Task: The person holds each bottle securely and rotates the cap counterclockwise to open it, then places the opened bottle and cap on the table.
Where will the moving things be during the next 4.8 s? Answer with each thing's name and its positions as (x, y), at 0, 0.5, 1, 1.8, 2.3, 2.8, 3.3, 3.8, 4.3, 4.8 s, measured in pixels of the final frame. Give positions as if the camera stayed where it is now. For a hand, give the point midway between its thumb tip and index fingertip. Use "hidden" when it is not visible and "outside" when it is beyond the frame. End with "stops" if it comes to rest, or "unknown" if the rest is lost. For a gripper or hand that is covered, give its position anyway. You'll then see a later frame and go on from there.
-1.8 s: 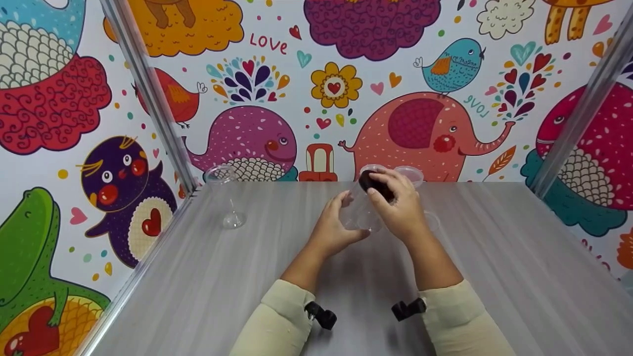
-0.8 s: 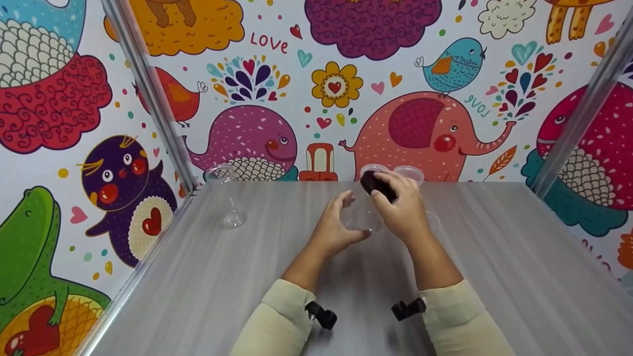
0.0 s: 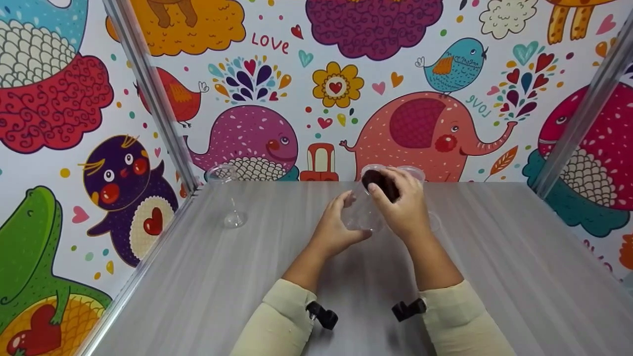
clear wide plastic jar: (364, 207) (364, 207) (364, 207) (364, 207) (364, 208) (365, 209) (356, 201) (333, 193) (300, 193) (274, 196)
black lid with white lining: (380, 185) (379, 186) (378, 186) (380, 186) (381, 186) (383, 186) (389, 183) (391, 182) (410, 181) (441, 183)
left hand: (362, 216) (362, 216) (362, 216) (362, 216) (363, 217) (364, 219) (355, 213) (332, 206) (298, 205) (274, 210)
right hand: (374, 183) (373, 185) (375, 187) (373, 185) (372, 187) (376, 186) (380, 181) (387, 179) (413, 178) (448, 181)

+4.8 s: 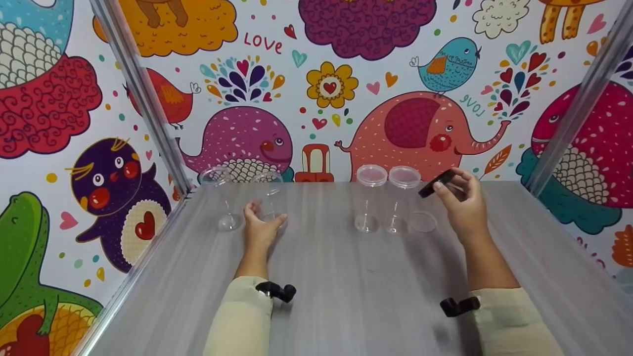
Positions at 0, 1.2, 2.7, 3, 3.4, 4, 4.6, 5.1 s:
black lid with white lining: (437, 183) (457, 211) (451, 221) stops
left hand: (269, 212) (261, 214) (253, 215) (252, 212) (256, 208) (309, 206) (351, 216) (364, 214)
right hand: (444, 181) (465, 212) (459, 223) (460, 220) (457, 206) (447, 195) (437, 189) (433, 186)

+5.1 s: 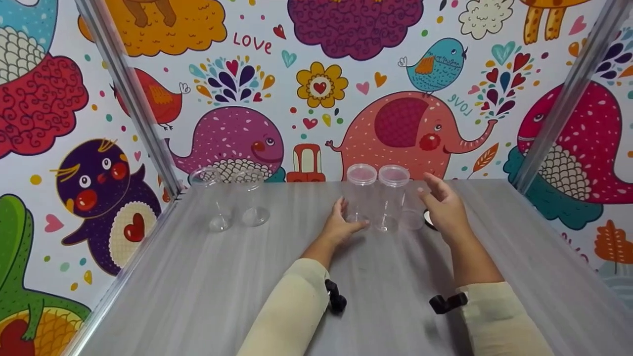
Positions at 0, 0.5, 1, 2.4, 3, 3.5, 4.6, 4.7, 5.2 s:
clear tall plastic jar: (359, 202) (356, 203) (341, 198) (348, 206) stops
clear plastic lid: (361, 174) (358, 175) (346, 169) (373, 186) stops
left hand: (355, 213) (354, 213) (340, 209) (342, 219) (344, 219) stops
right hand: (422, 184) (414, 184) (405, 182) (368, 189) stops

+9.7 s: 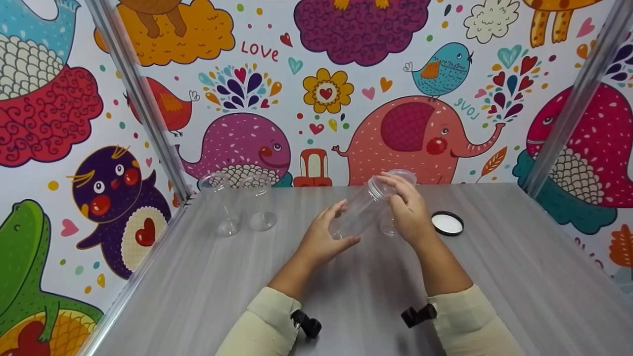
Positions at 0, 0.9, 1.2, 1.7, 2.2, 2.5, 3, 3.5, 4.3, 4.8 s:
clear tall plastic jar: (357, 211) (357, 210) (357, 210) (357, 210) (348, 204) (328, 197) (299, 196) (293, 202) stops
clear plastic lid: (381, 189) (382, 189) (381, 188) (383, 189) (388, 186) (393, 185) (422, 184) (461, 195) (479, 225) (477, 226)
left hand: (354, 223) (354, 224) (354, 223) (354, 223) (343, 217) (325, 211) (298, 211) (292, 213) (290, 215) (285, 214)
right hand: (383, 190) (380, 191) (382, 191) (377, 189) (381, 188) (390, 184) (422, 184) (463, 192) (487, 227) (486, 234)

